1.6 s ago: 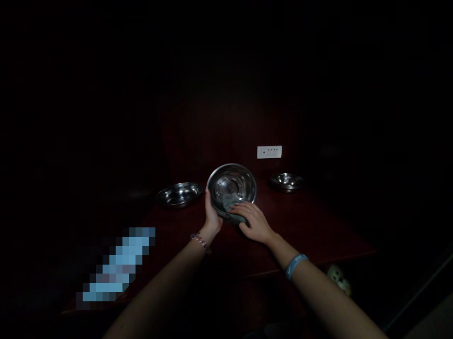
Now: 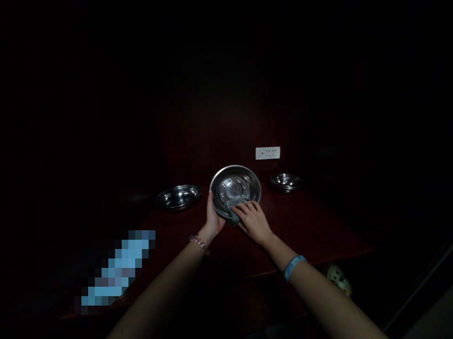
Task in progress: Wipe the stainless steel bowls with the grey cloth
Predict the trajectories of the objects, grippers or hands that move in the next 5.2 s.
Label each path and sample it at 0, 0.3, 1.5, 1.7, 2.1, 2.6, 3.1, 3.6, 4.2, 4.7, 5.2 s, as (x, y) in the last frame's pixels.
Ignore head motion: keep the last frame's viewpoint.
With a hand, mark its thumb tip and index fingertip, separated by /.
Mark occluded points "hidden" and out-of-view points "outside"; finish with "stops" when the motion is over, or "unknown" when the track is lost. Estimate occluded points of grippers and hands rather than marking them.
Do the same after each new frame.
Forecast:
stainless steel bowl: (235, 192) (232, 190) (234, 189) (239, 191) (243, 196) (254, 187) (248, 195) (246, 193) (245, 190) stops
grey cloth: (236, 209) (237, 204) (246, 200) (251, 200) (254, 205) (257, 201) (251, 204) (256, 202) (253, 204) (254, 202) (258, 202)
left hand: (210, 191)/(223, 187) (210, 192)/(222, 186) (213, 192)/(223, 187) (221, 194)/(230, 190) (218, 194)/(231, 190) (240, 204)/(236, 191) (242, 207)/(243, 200) (226, 195)/(227, 193) (247, 214)/(248, 206) (239, 206)/(239, 200) (236, 201)/(238, 197)
right hand: (239, 222)/(229, 208) (241, 217)/(232, 205) (248, 202)/(247, 201) (250, 201)/(260, 196) (249, 202)/(248, 206) (254, 199)/(251, 198) (247, 202)/(245, 202) (251, 200)/(250, 198) (250, 202)/(248, 201) (253, 200)/(251, 199) (256, 199)/(253, 200)

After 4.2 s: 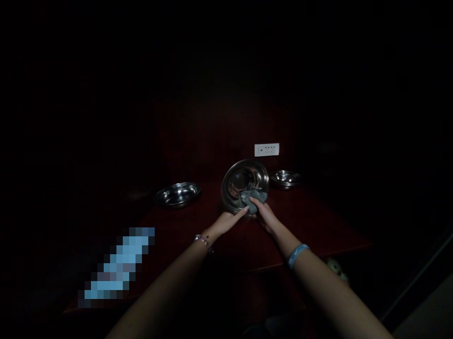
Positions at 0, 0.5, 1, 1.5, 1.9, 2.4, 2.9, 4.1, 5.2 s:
grey cloth: (253, 200) (254, 198) (258, 198) (253, 201) (255, 200) (254, 199) (259, 198) stops
left hand: (247, 209)/(248, 202) (239, 202)/(239, 196) (236, 197)/(238, 193) (244, 203)/(245, 197) (248, 212)/(250, 205) (242, 204)/(245, 200) (240, 201)/(243, 197) (245, 208)/(243, 198) (246, 210)/(243, 202)
right hand: (250, 198)/(248, 197) (252, 196)/(250, 195) (255, 195)/(253, 196) (251, 199)/(249, 206) (252, 198)/(249, 201) (254, 197)/(250, 197) (257, 197)/(255, 196) (259, 195)/(258, 195) (260, 195)/(260, 194)

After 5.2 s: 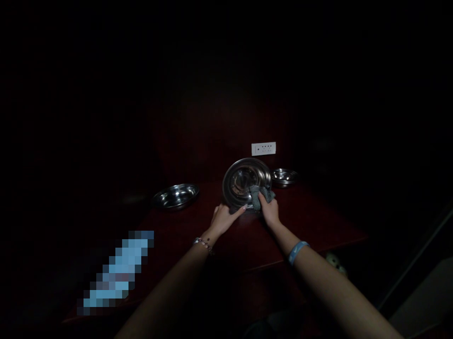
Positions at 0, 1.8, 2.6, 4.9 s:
left hand: (245, 209)/(242, 202) (233, 203)/(232, 199) (246, 214)/(245, 203) unknown
right hand: (258, 194)/(258, 193) (255, 195)/(256, 196) (255, 196)/(255, 195) (263, 195)/(268, 192)

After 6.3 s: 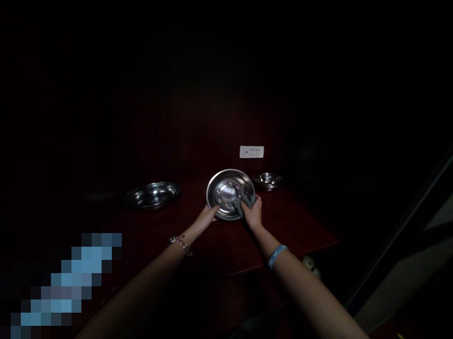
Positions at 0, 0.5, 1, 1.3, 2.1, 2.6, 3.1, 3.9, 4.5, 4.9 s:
stainless steel bowl: (231, 195) (230, 192) (226, 187) (227, 188) (231, 190) (232, 190) (223, 190) (229, 187) stops
left hand: (222, 204)/(220, 198) (220, 203)/(220, 198) (216, 200)/(217, 196) (215, 197)/(218, 195) (227, 207)/(227, 199) (221, 201)/(223, 195) (232, 217)/(232, 208) (218, 195)/(221, 196) (223, 201)/(218, 190) (224, 203)/(222, 193)
right hand: (243, 202)/(252, 195) (243, 201)/(251, 194) (244, 195)/(253, 190) (238, 198)/(235, 200) (238, 198)/(237, 198) (243, 194)/(242, 193) (236, 197)/(233, 196) (240, 195)/(238, 194) (246, 195)/(245, 196) (240, 198)/(238, 200)

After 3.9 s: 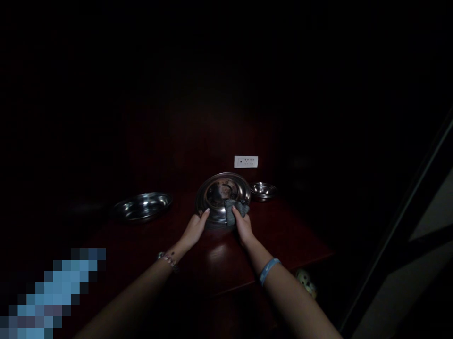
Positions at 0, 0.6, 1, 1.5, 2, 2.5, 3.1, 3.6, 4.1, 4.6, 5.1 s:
left hand: (211, 208)/(215, 208) (216, 214)/(211, 201) (217, 215)/(216, 205) (215, 217)/(215, 208) (214, 218)/(216, 210) (207, 211)/(208, 205) (217, 220)/(219, 214) stops
right hand: (234, 207)/(232, 205) (240, 207)/(239, 207) (234, 210)/(232, 212) (229, 212)/(228, 216) (231, 212)/(231, 212) (236, 210)/(234, 211) stops

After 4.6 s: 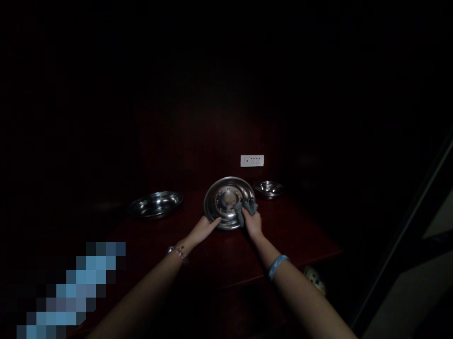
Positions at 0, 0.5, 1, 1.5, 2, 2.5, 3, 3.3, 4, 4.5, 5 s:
left hand: (223, 217)/(224, 211) (223, 217)/(224, 213) (223, 219)/(225, 213) (227, 223)/(228, 212) (230, 232)/(231, 215) stops

